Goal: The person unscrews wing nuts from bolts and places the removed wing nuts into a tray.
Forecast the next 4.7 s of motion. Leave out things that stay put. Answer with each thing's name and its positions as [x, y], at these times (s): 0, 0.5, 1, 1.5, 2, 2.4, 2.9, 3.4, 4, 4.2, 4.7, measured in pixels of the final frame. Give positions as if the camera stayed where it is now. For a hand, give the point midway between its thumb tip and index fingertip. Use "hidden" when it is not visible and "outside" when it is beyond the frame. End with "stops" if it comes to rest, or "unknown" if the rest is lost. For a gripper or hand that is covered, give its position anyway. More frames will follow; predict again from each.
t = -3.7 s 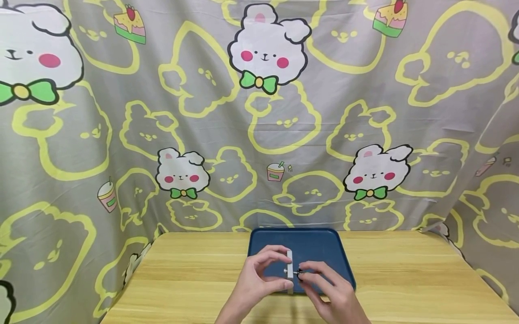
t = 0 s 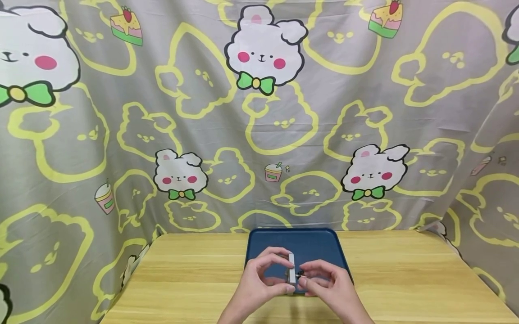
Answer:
right hand: [301, 274] [299, 278] [298, 281] [300, 279] [301, 271] [301, 277] [298, 281] [297, 290] [302, 269] [305, 268] [304, 276]

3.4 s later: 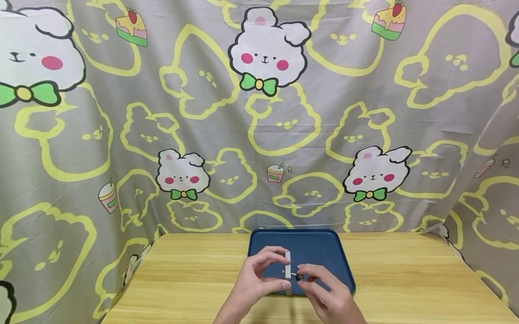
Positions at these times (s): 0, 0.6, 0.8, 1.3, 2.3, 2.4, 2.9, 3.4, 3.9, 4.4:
left hand: [290, 273] [291, 275] [294, 277] [297, 282] [295, 278] stops
right hand: [299, 291] [304, 270] [307, 269] [306, 277] [299, 288] [300, 289] [300, 286] [304, 272] [303, 277] [300, 281]

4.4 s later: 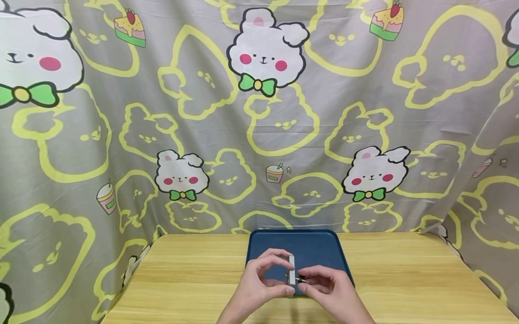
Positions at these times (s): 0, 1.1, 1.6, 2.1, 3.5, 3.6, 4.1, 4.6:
right hand: [299, 281] [298, 287] [303, 271] [303, 279] [299, 285] [299, 287] [301, 272] [302, 277]

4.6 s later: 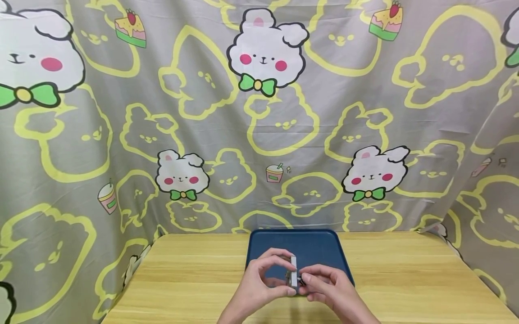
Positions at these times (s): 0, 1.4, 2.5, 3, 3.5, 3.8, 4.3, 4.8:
right hand: [302, 276] [301, 289] [301, 279] [299, 280] [297, 285] [297, 281] [303, 269] [301, 280]

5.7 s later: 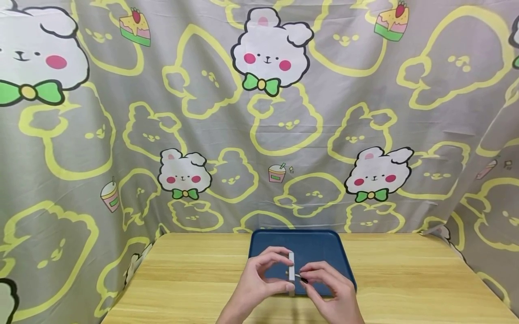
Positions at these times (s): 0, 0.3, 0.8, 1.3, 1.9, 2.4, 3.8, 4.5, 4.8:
right hand: [302, 283] [301, 283] [305, 271] [305, 276] [303, 281] [301, 287] [304, 276] [303, 279] [300, 283]

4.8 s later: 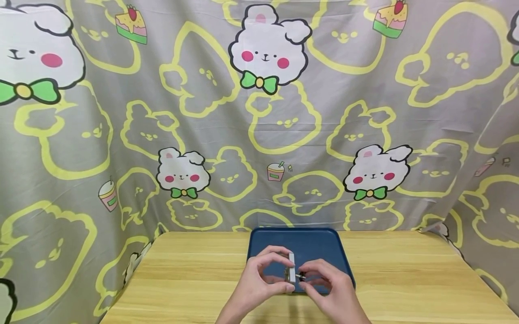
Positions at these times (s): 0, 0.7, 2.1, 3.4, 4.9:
right hand: [299, 281] [298, 283] [301, 281] [304, 265] [299, 284]

